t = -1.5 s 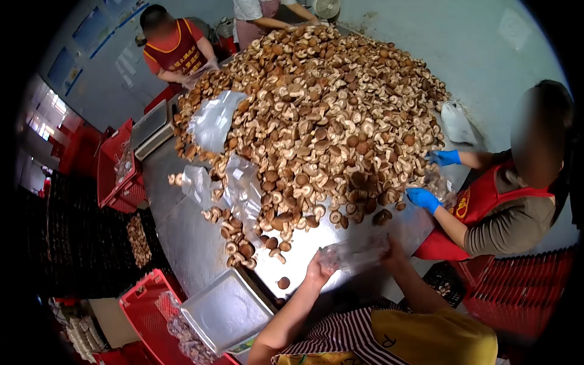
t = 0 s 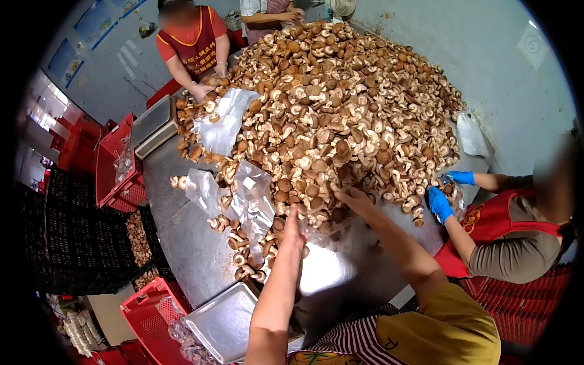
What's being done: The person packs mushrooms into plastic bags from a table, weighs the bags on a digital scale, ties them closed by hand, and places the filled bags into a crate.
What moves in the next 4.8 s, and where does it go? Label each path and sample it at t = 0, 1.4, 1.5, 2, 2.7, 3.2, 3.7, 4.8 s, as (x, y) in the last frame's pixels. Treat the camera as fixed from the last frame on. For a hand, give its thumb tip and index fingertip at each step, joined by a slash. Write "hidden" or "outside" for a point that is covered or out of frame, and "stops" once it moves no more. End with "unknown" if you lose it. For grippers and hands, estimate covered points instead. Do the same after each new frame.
clear plastic bag of mushrooms: (324, 228) (329, 287) (328, 287) (327, 303) (310, 329) (236, 347) (234, 341) (234, 341)
left hand: (294, 205)/(300, 210) (294, 306)/(302, 301) (290, 309)/(296, 304) (293, 326)/(299, 324) (264, 355)/(271, 354) outside outside/(205, 364) outside
right hand: (341, 191)/(340, 190) (368, 275)/(359, 274) (369, 277)/(360, 277) (368, 301)/(360, 298) (341, 318)/(336, 319) (253, 347)/(250, 346) (279, 318)/(271, 310) (293, 311)/(288, 309)

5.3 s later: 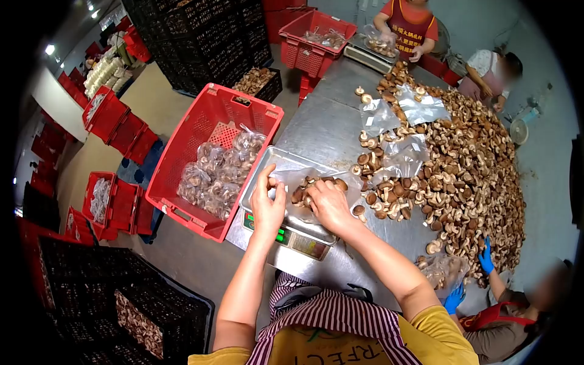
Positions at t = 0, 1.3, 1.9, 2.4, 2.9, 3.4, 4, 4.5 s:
left hand: (280, 187)/(273, 167) (327, 220)/(314, 186) (273, 174)/(277, 179) (293, 171)/(299, 175) (327, 195)/(331, 195) (303, 171)/(300, 173) (300, 165)/(306, 171) (302, 173)/(305, 175)
right hand: (314, 200)/(311, 195) (345, 200)/(361, 198) (364, 186)/(360, 189) (355, 180)/(348, 180) (332, 185)/(325, 185) (321, 227)/(323, 226) (328, 189)/(321, 188) (326, 181)/(324, 179)

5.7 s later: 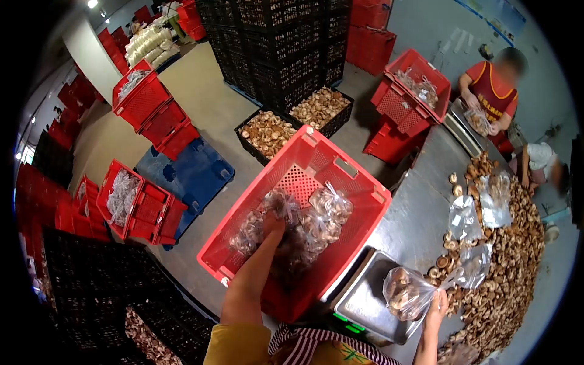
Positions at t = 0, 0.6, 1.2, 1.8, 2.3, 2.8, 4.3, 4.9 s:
clear plastic bag of mushrooms: (408, 292) (348, 230) (306, 178) (300, 179) (293, 185) (290, 197) hidden hidden
clear plastic bag of mushrooms: (461, 352) hidden hidden hidden hidden hidden (458, 360) (488, 364)
left hand: (283, 218)/(273, 209) (276, 211)/(272, 215) (287, 208)/(286, 194) (315, 188)/(317, 178) (309, 186)/(305, 183) (288, 194)/(289, 191) (301, 263)/(303, 242) (353, 268)/(348, 256)
right hand: (434, 294)/(434, 289) (370, 216)/(366, 215) (364, 245)/(362, 236) (387, 281)/(382, 278) (378, 285)/(374, 282) (370, 284)/(365, 283) outside (494, 358)/(495, 356)

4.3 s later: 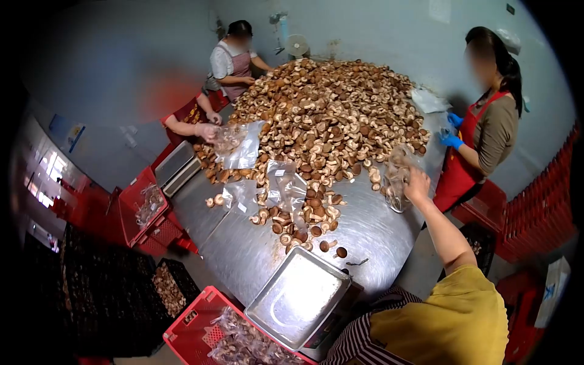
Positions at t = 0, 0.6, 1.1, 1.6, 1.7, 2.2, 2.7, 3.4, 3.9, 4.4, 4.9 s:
clear plastic bag of mushrooms: (399, 181) (392, 167) (288, 298) (291, 308) (291, 308) (287, 315) (297, 294) (284, 318) (295, 309) (289, 313) (284, 317)
left hand: outside/(237, 364) (247, 344)/(240, 344) (272, 320)/(250, 315) (263, 340)/(243, 332) (266, 339)/(243, 330) (276, 340)/(265, 338) (259, 323)/(262, 324) (282, 324)/(286, 324) (269, 311)/(267, 310) (270, 323)/(267, 320) (249, 318)/(255, 321)
right hand: (407, 184)/(411, 168) (378, 169)/(374, 167) (309, 267)/(306, 267) (334, 274)/(325, 267) (328, 297)/(318, 292) (297, 335)/(291, 335) (316, 274)/(317, 269) (282, 314)/(274, 314) (296, 310)/(296, 307) (300, 312)/(302, 312) (286, 315)/(286, 320)

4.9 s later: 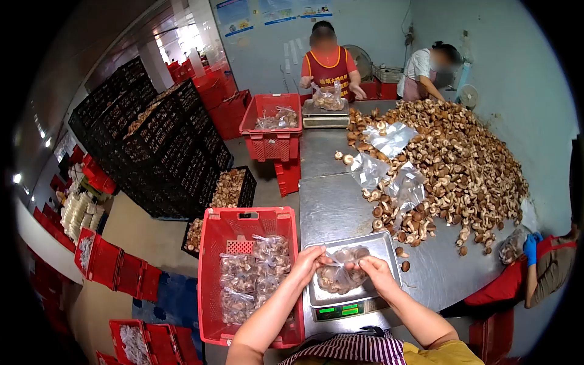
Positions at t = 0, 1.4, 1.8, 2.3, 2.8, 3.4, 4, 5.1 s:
clear plastic bag of mushrooms: (343, 270) (351, 269) (346, 266) (348, 268) (348, 263) (246, 247) (239, 245) (239, 245)
clear plastic bag of mushrooms: (513, 245) (513, 245) (513, 245) (513, 245) (513, 245) (513, 245) (469, 250) (427, 266)
left hand: (322, 248)/(324, 254) (342, 273)/(350, 262) (320, 261)/(319, 250) (337, 260)/(336, 253) (340, 271)/(340, 251) (228, 228)/(231, 224) (261, 284)/(262, 279) (332, 281)/(330, 263)
right hand: (360, 264)/(354, 268) (374, 248)/(366, 254) (379, 259)/(372, 263) (363, 260)/(363, 266) (337, 269)/(338, 271) (339, 253)/(335, 251) (449, 254)/(454, 247) (456, 234)/(449, 233)

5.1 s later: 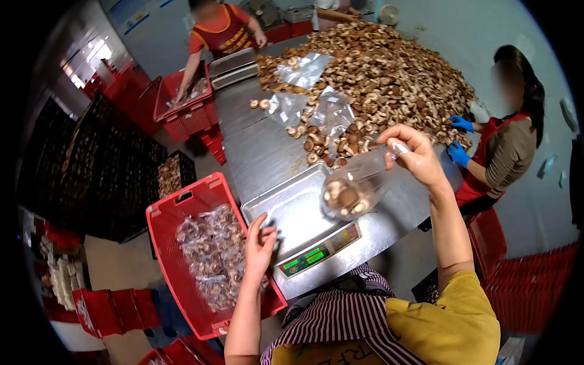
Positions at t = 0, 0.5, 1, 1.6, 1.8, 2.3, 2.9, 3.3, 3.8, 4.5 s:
clear plastic bag of mushrooms: (351, 190) (304, 210) (306, 214) (300, 218) (302, 218) (308, 213) (294, 217) (297, 218) stops
handful of brown mushrooms: hidden hidden hidden hidden hidden hidden (298, 211) (333, 163) (338, 152) hidden
left hand: (274, 234)/(265, 216) (267, 248)/(258, 235) (283, 223)/(282, 213) (286, 225)/(283, 221) (263, 228)/(264, 227) (290, 229)/(263, 205) (253, 228)/(257, 215) (251, 232)/(244, 217) (274, 231)/(249, 215) (275, 239)/(263, 222)
right hand: (389, 142)/(379, 142) (324, 184)/(320, 179) (328, 195)/(318, 189) (311, 211)/(310, 207) (330, 220)/(331, 213) (301, 229)/(302, 218) (292, 203)/(288, 201) (342, 149)/(331, 148) (346, 150)/(344, 139) (317, 211)/(313, 203)

